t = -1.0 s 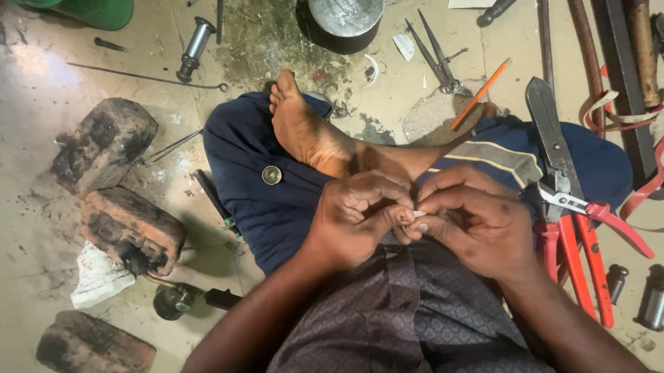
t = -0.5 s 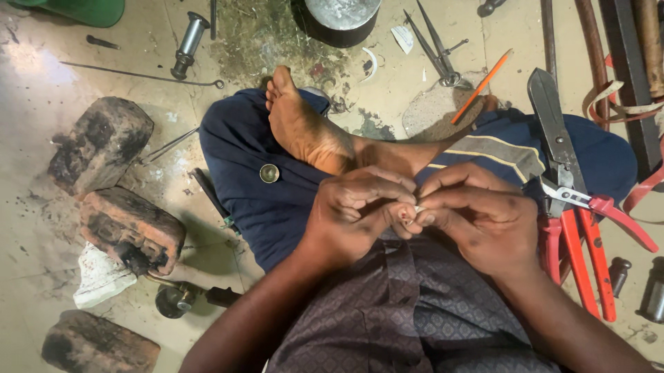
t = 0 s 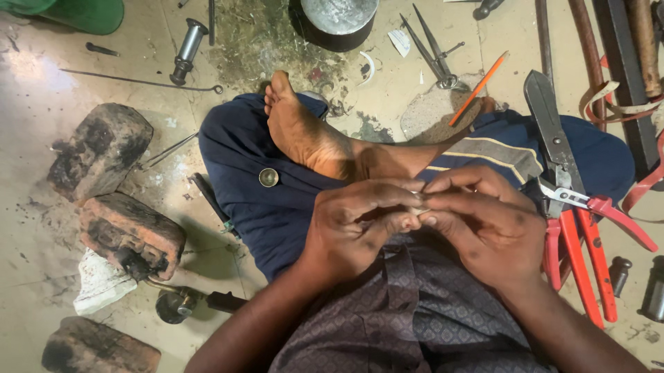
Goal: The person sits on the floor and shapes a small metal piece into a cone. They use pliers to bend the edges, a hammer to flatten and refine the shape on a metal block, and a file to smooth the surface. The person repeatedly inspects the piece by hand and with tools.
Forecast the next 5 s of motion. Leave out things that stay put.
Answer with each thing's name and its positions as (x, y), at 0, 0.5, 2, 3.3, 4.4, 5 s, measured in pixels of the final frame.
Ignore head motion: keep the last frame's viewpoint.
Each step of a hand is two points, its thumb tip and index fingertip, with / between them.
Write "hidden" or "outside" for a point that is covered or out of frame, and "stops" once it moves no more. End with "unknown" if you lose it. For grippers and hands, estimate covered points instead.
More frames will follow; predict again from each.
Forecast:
small round metal piece: (418, 210) (420, 214) (424, 240) (426, 224) (422, 214) (389, 188)
left hand: (414, 217)/(419, 201) (399, 224)/(421, 223) (413, 231)/(420, 229) (415, 235)/(422, 229) (404, 229)/(413, 211) (381, 202)/(377, 164)
right hand: (429, 212)/(430, 197) (433, 222)/(435, 214) (442, 239)/(438, 229) (434, 235)/(442, 222) (437, 226)/(455, 199) (561, 209)/(604, 174)

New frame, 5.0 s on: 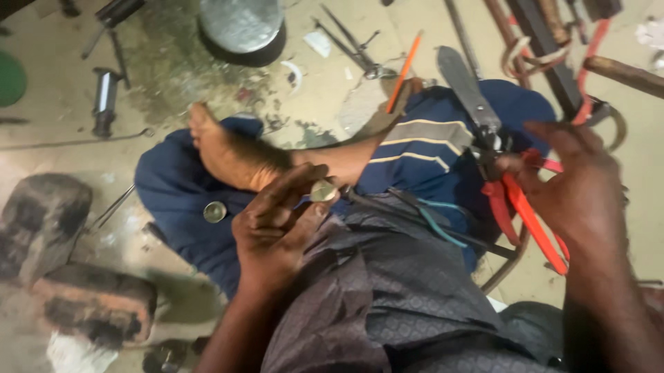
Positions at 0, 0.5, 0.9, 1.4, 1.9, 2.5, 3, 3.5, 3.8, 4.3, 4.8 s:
small round metal piece: (324, 192) (321, 188) (320, 173) (232, 169) (189, 179) (153, 187) (140, 165) (146, 153) stops
small red-handled cutting pliers: (496, 166) (506, 181) (528, 224) (564, 197) (596, 191) hidden hidden hidden hidden hidden hidden
large red-handled metal shears: (492, 143) (492, 143) (492, 143) (492, 143) (510, 149) (565, 140) (573, 85) stops
orange pencil: (405, 72) (405, 72) (405, 72) (405, 72) (405, 72) (405, 72) (402, 69) outside outside stops
metal divider compass: (355, 50) (355, 50) (355, 50) (355, 50) (355, 50) (355, 50) (355, 50) (355, 50) (355, 50) (363, 9) outside
white wedge-shaped scrap: (317, 42) (317, 42) (317, 42) (317, 42) (317, 42) (317, 42) (317, 42) (317, 42) (317, 42) (349, 19) outside
left hand: (319, 208)/(306, 171) (322, 203)/(316, 182) (324, 189)/(316, 159) (241, 183)/(227, 159) (194, 191)/(179, 168) (161, 192)/(145, 177) (143, 169)/(127, 160) (152, 157)/(137, 150) stops
right hand: (494, 168)/(523, 126) (474, 212)/(535, 161) (511, 223)/(522, 216) (564, 186)/(574, 193) (496, 181)/(548, 151) (567, 136)/(585, 139) (399, 62)/(416, 60) outside outside (354, 38)/(328, 5) (388, 34)/outside

